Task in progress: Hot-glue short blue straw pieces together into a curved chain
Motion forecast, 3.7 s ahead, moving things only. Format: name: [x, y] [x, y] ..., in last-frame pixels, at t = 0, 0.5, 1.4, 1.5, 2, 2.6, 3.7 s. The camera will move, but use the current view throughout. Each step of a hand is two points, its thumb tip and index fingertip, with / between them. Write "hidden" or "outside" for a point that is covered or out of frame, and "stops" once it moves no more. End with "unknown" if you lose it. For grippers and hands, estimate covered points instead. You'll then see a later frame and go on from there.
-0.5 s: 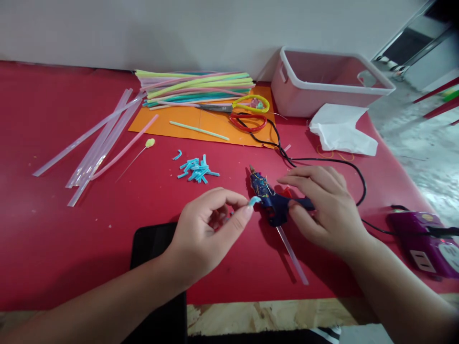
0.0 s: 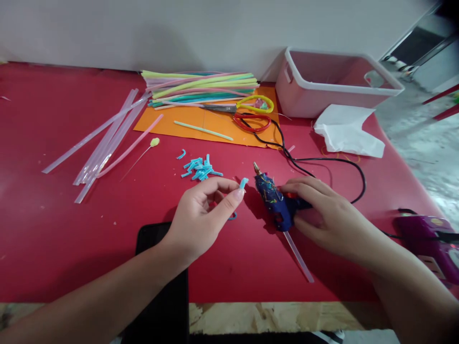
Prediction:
short curved blue straw piece: [244, 183] [248, 186] [254, 192] [254, 192] [254, 193] [255, 195] [255, 197]
blue hot glue gun: [273, 201] [329, 234] [319, 235] [318, 235] [319, 235] [321, 236] [324, 237]
left hand: [245, 193]/[241, 195] [245, 197]/[243, 196] [251, 203]/[247, 207] [252, 204]/[248, 206] [253, 204]/[248, 205] [253, 207]/[248, 208] [253, 207]/[247, 209]
right hand: [295, 209]/[278, 192] [296, 219]/[300, 221] [293, 227]/[291, 221] [292, 228]/[292, 222] [290, 229]/[292, 224] [292, 227]/[295, 224] [294, 226]/[294, 225]

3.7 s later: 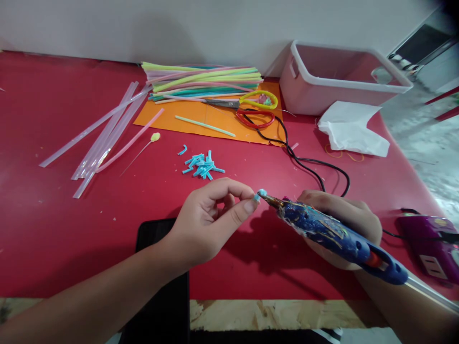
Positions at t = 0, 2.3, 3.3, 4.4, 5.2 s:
short curved blue straw piece: [260, 194] [280, 227] [279, 232] [252, 192] [260, 197]
blue hot glue gun: [334, 237] hidden [340, 194] [365, 216] [337, 221]
left hand: [258, 205]/[251, 206] [265, 226]/[268, 232] [264, 227]/[268, 235] [250, 199]/[250, 206] [255, 206]/[259, 213]

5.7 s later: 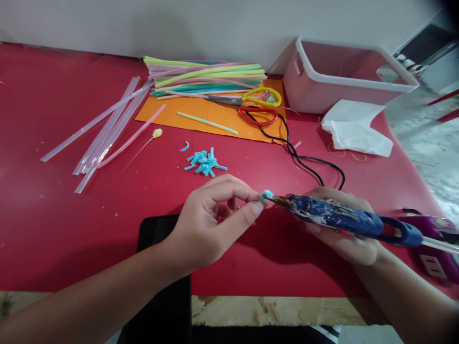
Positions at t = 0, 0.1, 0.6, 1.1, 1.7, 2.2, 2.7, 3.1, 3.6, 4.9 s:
short curved blue straw piece: [267, 195] [267, 196] [271, 204] [283, 231] [284, 232] [285, 240] [286, 242] [285, 241] [284, 232] [268, 202]
blue hot glue gun: [346, 218] [347, 219] [353, 221] [359, 222] [361, 226] [359, 229] [359, 232] [360, 233] [361, 232] [390, 208]
left hand: [260, 204]/[264, 211] [259, 205]/[265, 210] [259, 206]/[265, 211] [267, 223]/[272, 222] [267, 220]/[273, 221] [264, 221]/[278, 230] [268, 224]/[277, 228] [268, 224]/[277, 228] [268, 219]/[277, 226] [254, 204]/[257, 213]

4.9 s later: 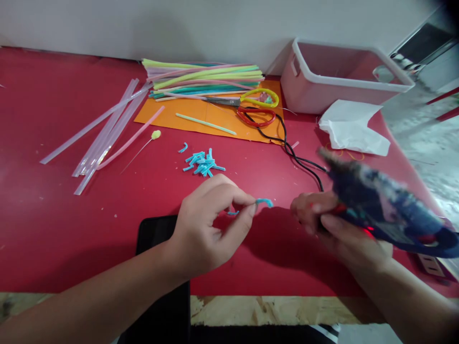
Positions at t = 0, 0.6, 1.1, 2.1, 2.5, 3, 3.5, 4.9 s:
short curved blue straw piece: [265, 202] [280, 222] [283, 229] [280, 230] [252, 181] [256, 184] [256, 184] [255, 191]
blue hot glue gun: [384, 206] [332, 187] [349, 195] [345, 198] [348, 218] [324, 234] [320, 233] [327, 233]
left hand: [251, 204]/[253, 213] [257, 221]/[266, 221] [270, 227]/[275, 238] [275, 236]/[271, 239] [252, 192]/[244, 190] [253, 194]/[248, 193] [252, 191]/[251, 193] [254, 191]/[254, 198]
right hand: [324, 217]/[309, 217] [288, 220]/[290, 204] [291, 227]/[293, 213] [285, 225]/[290, 215] [290, 224]/[293, 223] [284, 233]/[290, 231] [284, 228]/[294, 234] [287, 221]/[299, 230]

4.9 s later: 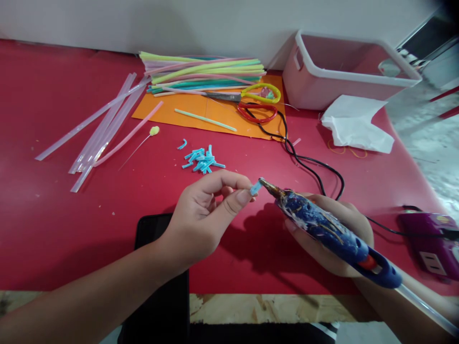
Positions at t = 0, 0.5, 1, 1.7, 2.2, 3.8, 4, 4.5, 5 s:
short curved blue straw piece: [255, 188] [257, 187] [257, 185] [258, 190] [258, 188] [258, 189] [258, 188] [258, 193] [266, 198]
blue hot glue gun: [330, 232] [330, 231] [330, 234] [329, 238] [325, 231] [325, 241] [327, 241] [329, 240] [342, 209]
left hand: [255, 189]/[254, 196] [257, 189]/[254, 197] [256, 190]/[251, 197] [257, 192]/[253, 200] [258, 192]/[251, 200] [252, 195]/[253, 202] [251, 194]/[251, 200] [254, 196]/[253, 200] [263, 202]/[257, 214]

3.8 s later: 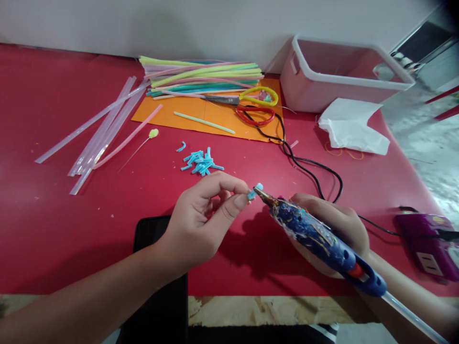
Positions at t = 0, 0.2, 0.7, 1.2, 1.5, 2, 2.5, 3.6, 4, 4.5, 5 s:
short curved blue straw piece: [255, 191] [255, 190] [254, 195] [263, 200] [273, 219] [275, 226] [277, 224] [277, 227] [278, 229] [270, 213] [251, 195]
blue hot glue gun: [321, 242] [323, 242] [325, 241] [337, 211] [346, 191] [343, 191] [351, 191] [354, 200] [357, 205] [354, 181] [333, 176]
left hand: [249, 197]/[250, 204] [248, 196]/[248, 202] [251, 198]/[250, 202] [259, 204]/[254, 215] [272, 223]/[262, 231] [268, 224]/[266, 230] [272, 233]/[277, 222] [262, 224]/[270, 227] [265, 227]/[269, 233] [260, 211]/[262, 218] [253, 198]/[249, 198]

